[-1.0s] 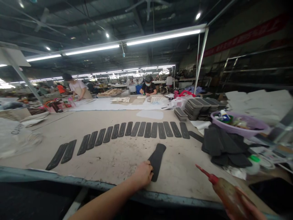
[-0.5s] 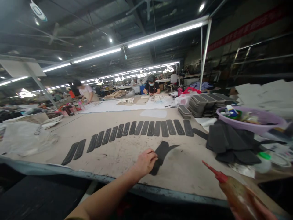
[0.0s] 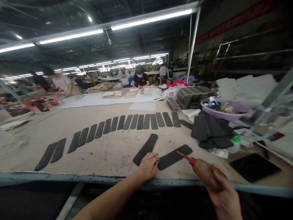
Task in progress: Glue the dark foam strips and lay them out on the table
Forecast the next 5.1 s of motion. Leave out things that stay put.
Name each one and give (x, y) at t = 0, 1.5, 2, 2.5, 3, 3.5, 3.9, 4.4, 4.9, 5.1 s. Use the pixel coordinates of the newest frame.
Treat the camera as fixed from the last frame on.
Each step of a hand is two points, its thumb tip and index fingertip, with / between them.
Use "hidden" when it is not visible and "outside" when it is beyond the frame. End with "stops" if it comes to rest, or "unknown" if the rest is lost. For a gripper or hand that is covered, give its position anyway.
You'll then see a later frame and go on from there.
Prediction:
glue squeeze bottle with red nozzle: hidden (202, 163) (181, 173) (197, 175) (205, 168) (206, 167) (208, 161) (216, 171) (220, 172) (217, 171)
left hand: (158, 163)/(161, 161) (158, 170)/(161, 169) stops

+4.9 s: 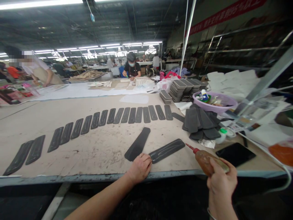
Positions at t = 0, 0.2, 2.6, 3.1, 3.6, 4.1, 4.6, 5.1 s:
glue squeeze bottle with red nozzle: (209, 163) (206, 161) hidden hidden (197, 161) (199, 161) (192, 161) (175, 162)
dark foam strip: (167, 150) (167, 150) (56, 158) (49, 157) (54, 157) stops
dark foam strip: (138, 144) (138, 144) (138, 144) (138, 144) (139, 143) (142, 141) (164, 149) (166, 151)
left hand: (151, 164)/(153, 163) (151, 163)/(153, 163) (16, 183)/(24, 180) (70, 154)/(69, 152) (136, 156)/(135, 157) (137, 151)/(139, 152) (151, 159)/(153, 158) (149, 164)/(150, 162)

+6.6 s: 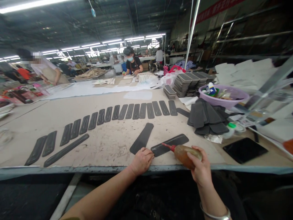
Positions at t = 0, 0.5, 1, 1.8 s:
glue squeeze bottle with red nozzle: (186, 156) (178, 160) (203, 154) (200, 150)
right hand: (189, 152)/(193, 147) (180, 156)/(183, 150) (204, 150)/(213, 148) (203, 147)/(211, 146)

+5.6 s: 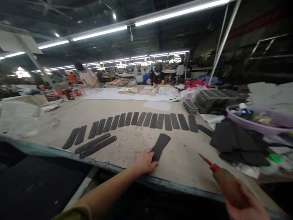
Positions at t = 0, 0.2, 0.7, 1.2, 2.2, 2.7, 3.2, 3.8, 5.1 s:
glue squeeze bottle with red nozzle: (228, 186) (230, 186) (232, 187) (211, 180) (215, 170) (208, 174) (197, 180) (223, 173) (221, 169)
dark foam strip: (160, 147) (160, 146) (182, 147) (188, 159) (186, 158) stops
left hand: (156, 163)/(154, 156) (156, 160)/(155, 157) (167, 160)/(168, 156) (166, 169)/(170, 167) (169, 170)/(172, 168) (169, 170)/(172, 168) (169, 170)/(172, 170) (169, 170)/(172, 169) (170, 167)/(171, 168)
right hand: (239, 188)/(241, 184) (240, 187)/(243, 183) (244, 188)/(244, 183) (217, 178)/(222, 174) (216, 167)/(225, 167) (212, 171)/(217, 168) (200, 175)/(203, 170) (224, 169)/(236, 172) (223, 167)/(234, 169)

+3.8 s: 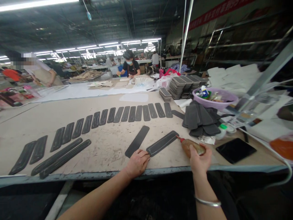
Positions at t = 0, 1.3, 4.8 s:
glue squeeze bottle with red nozzle: (191, 148) (190, 146) (186, 153)
dark foam strip: (163, 143) (162, 144) (76, 159)
dark foam strip: (137, 141) (137, 141) (129, 146)
left hand: (149, 159)/(151, 157) (150, 156)/(151, 157) (128, 159)/(126, 150)
right hand: (191, 145)/(200, 144) (191, 143)/(199, 143) (192, 151)/(193, 148)

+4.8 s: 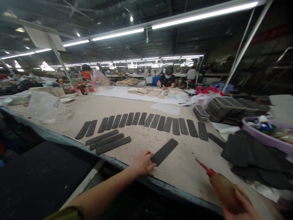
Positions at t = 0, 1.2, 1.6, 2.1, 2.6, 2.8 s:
glue squeeze bottle with red nozzle: (225, 191) (201, 181) (212, 181) (234, 183) (199, 180) (202, 184)
dark foam strip: (164, 152) (194, 163) stops
left hand: (155, 164)/(153, 155) (174, 170)/(176, 168) stops
right hand: (237, 192)/(239, 190) (203, 179)/(209, 175) (216, 177)/(222, 177) (235, 179)/(249, 184) (203, 177)/(208, 174) (205, 179)/(210, 177)

